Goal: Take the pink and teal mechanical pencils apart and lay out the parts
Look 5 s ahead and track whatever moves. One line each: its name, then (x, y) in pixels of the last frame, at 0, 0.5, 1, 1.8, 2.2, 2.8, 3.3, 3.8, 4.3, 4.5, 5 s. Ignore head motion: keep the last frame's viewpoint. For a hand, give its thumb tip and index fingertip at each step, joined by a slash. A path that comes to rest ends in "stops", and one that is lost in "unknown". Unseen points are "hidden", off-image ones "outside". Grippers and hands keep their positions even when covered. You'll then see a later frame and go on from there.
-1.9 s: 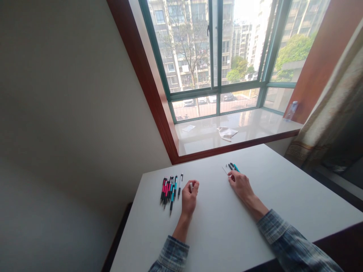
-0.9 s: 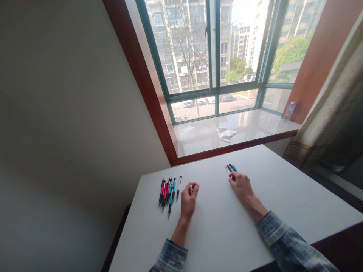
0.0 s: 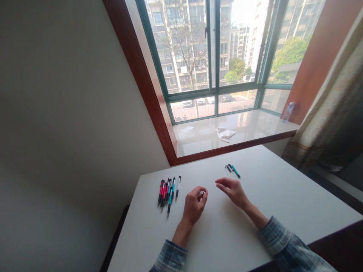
white pencil barrel with black clip: (201, 194) (205, 197) (203, 198) (200, 193) (192, 189) (197, 195) (200, 186) (208, 182) (209, 180) (217, 170) (238, 170)
left hand: (208, 192)/(209, 195) (213, 196)/(213, 198) (212, 194)/(212, 193) (208, 191)/(208, 189) (198, 183)/(200, 179) (198, 184)/(195, 182) (195, 183)/(194, 179) (204, 188)/(202, 186) (202, 187)/(200, 186) stops
right hand: (218, 185)/(216, 184) (211, 194)/(209, 194) (216, 183)/(215, 186) (229, 165)/(228, 166) (219, 177)/(218, 178) (199, 200)/(202, 196) (205, 192)/(204, 190) (214, 179)/(211, 177) (216, 177)/(214, 177) (222, 174)/(224, 175) (238, 169)/(240, 170)

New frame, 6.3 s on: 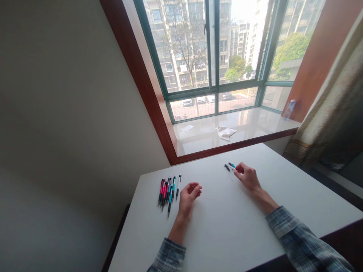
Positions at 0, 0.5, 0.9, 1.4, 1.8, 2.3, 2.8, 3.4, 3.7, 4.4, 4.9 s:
right hand: (234, 170)/(236, 172) (235, 170)/(237, 172) (235, 171)/(237, 173) (236, 172)/(238, 173) (232, 175)/(235, 175) (233, 176)/(235, 176) (234, 174)/(233, 176) (226, 169)/(221, 169) (226, 168)/(223, 169) (234, 170)/(234, 169) (234, 176)/(232, 173)

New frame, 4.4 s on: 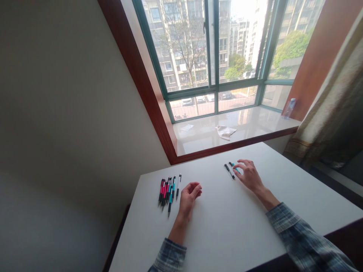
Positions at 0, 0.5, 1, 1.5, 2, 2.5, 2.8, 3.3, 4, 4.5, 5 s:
left hand: (202, 186)/(200, 185) (202, 186)/(200, 185) (202, 186)/(201, 185) (208, 188)/(210, 190) (207, 188)/(207, 184) (208, 188)/(207, 186) (208, 188)/(208, 187) unknown
right hand: (235, 169)/(234, 168) (234, 176)/(232, 172) (233, 174)/(230, 172) (209, 190)/(207, 190) (226, 169)/(224, 169) (229, 169)/(228, 171) (230, 168)/(228, 170) (229, 168)/(228, 170) (230, 165)/(228, 165) (200, 182)/(198, 184) (203, 180)/(202, 183)

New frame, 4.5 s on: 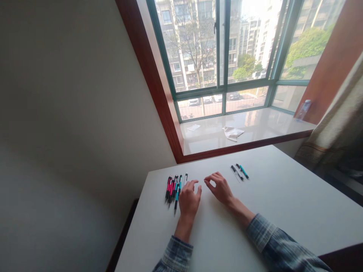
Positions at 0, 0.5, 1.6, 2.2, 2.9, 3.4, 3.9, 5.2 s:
white mechanical pencil body: (186, 178) (186, 178) (206, 182) (202, 184) (210, 182) (208, 187) (206, 188) (201, 186)
black pencil grip: (184, 189) (184, 189) (198, 183) (199, 176) (206, 185) (211, 185) (211, 185) (205, 181)
left hand: (199, 186)/(199, 182) (185, 187)/(184, 185) (201, 185)/(199, 178) (194, 182)/(195, 176) (206, 186)/(208, 184) (211, 188)/(213, 185) (209, 187)/(212, 185) (203, 181)/(206, 182)
right hand: (207, 181)/(205, 183) (210, 180)/(208, 182) (208, 183)/(205, 183) (202, 189)/(202, 186) (210, 177)/(218, 187) (210, 176)/(218, 187) (210, 176)/(218, 187) (213, 174)/(213, 171)

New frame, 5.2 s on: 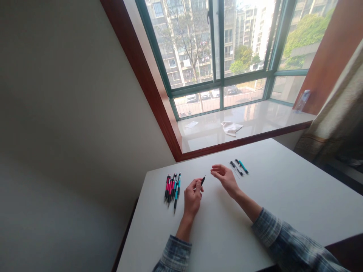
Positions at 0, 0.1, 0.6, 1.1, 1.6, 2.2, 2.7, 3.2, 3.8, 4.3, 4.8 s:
white mechanical pencil body: (199, 186) (198, 186) (201, 188) (201, 187) (201, 187) (205, 189) (205, 189) (202, 186) (204, 187) (206, 191) (206, 190)
small metal pencil tip: (212, 171) (213, 168) (224, 163) stops
black pencil grip: (203, 180) (202, 180) (205, 182) (205, 181) (205, 181) (212, 183) (211, 183) (207, 179) (207, 179) (208, 179) (208, 176)
left hand: (201, 180)/(204, 181) (201, 180)/(204, 181) (203, 182)/(205, 181) (204, 182)/(206, 181) (205, 184)/(205, 182) (211, 187)/(210, 186) (210, 186)/(211, 186) (205, 183)/(208, 186) (206, 183)/(208, 185) (208, 184)/(210, 185) (208, 183)/(211, 185)
right hand: (211, 172)/(211, 168) (213, 169)/(213, 165) (226, 163)/(221, 156) (224, 164)/(219, 161) (207, 177)/(218, 185) (208, 175)/(219, 184) (208, 175)/(218, 184) (209, 180)/(206, 174) (210, 177)/(207, 168) stops

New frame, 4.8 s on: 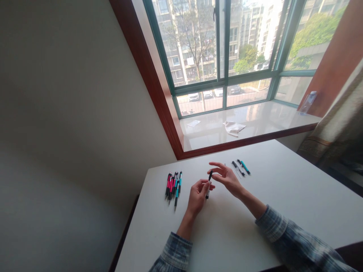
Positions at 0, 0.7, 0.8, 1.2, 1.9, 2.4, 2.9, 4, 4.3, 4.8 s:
white mechanical pencil body: (208, 189) (209, 189) (209, 190) (210, 189) (209, 190) (206, 191) (199, 187) (190, 184) stops
black pencil grip: (210, 175) (232, 148) (235, 153) (228, 162) (226, 165) stops
thin inner pencil tube: hidden (208, 178) (209, 178) (210, 177) (210, 177) (208, 176) (212, 176) (221, 175) (223, 174) (227, 175)
left hand: (210, 182)/(213, 184) (210, 184)/(211, 184) (210, 183)/(211, 184) (211, 183)/(212, 183) (211, 183)/(211, 183) (209, 181)/(210, 183) (199, 177)/(203, 180) (200, 179)/(199, 180) (202, 179)/(202, 181) (203, 179)/(202, 181)
right hand: (213, 175)/(209, 164) (231, 151)/(231, 146) (233, 155)/(233, 150) (228, 163)/(225, 156) (227, 165)/(225, 160) (209, 180)/(207, 180) (213, 173)/(212, 174) (226, 180)/(223, 177) (229, 181)/(225, 179) (230, 178)/(228, 178)

